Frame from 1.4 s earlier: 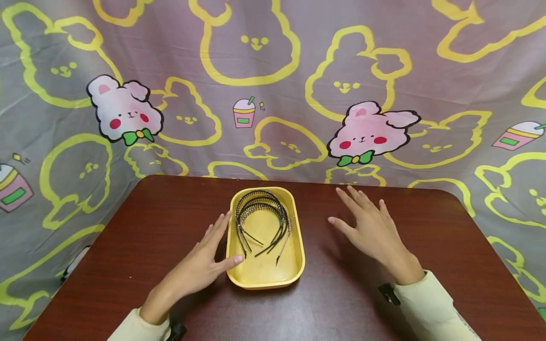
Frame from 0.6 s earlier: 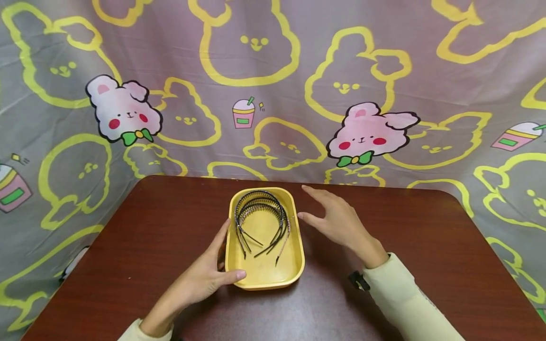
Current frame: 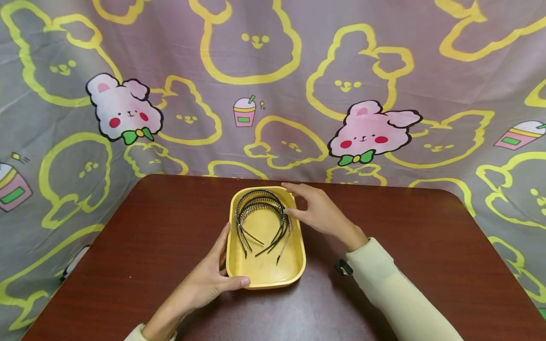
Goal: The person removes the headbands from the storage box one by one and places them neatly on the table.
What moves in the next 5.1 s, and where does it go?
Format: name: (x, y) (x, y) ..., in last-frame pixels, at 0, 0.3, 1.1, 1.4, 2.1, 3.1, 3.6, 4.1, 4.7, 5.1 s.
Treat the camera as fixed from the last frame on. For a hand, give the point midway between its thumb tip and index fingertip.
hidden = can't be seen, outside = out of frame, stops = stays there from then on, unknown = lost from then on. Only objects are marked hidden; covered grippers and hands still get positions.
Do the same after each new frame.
right hand: (283, 198) (275, 197) (266, 194) (265, 193) (265, 192) (263, 193) (264, 190) (266, 189) (266, 186) (269, 183)

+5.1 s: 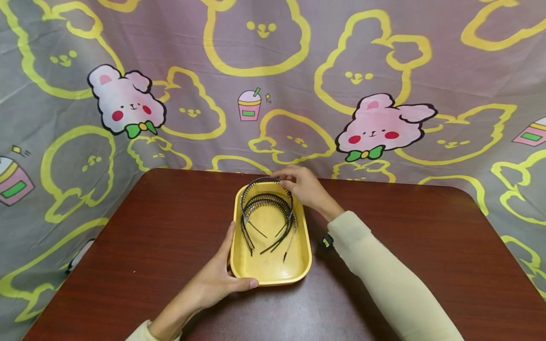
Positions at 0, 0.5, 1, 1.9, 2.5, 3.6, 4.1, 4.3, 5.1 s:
dark headband with sparkly beads: (266, 177) (272, 174) (284, 171) (316, 169) (325, 173) (333, 178) (333, 180) stops
right hand: (274, 180) (282, 176) (295, 171) (327, 171) (337, 174) (345, 180) (347, 182) (345, 182) (342, 183)

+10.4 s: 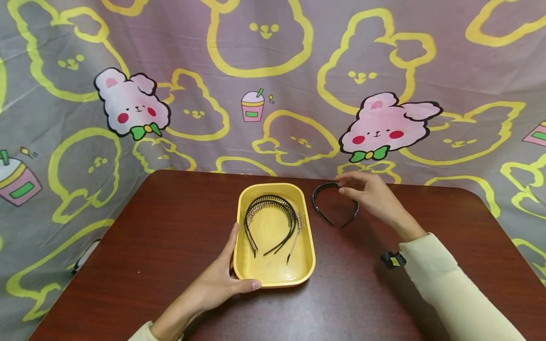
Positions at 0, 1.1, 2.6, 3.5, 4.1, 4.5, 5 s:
right hand: (337, 185) (308, 191) (277, 191) (271, 193) stops

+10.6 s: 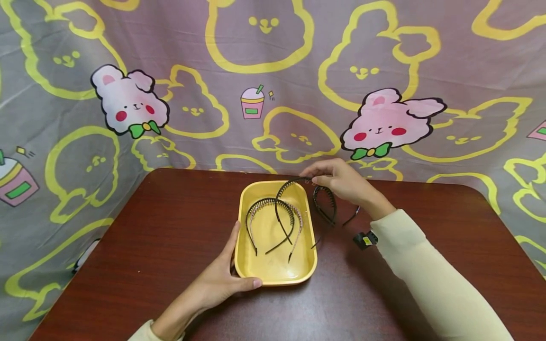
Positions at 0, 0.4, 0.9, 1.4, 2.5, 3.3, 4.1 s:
black toothed headband: (304, 180) (317, 179) (332, 184) (339, 190) (346, 208) (344, 219) (345, 224)
right hand: (307, 178) (318, 179) (332, 184) (339, 191) (346, 207) (344, 218) (346, 224)

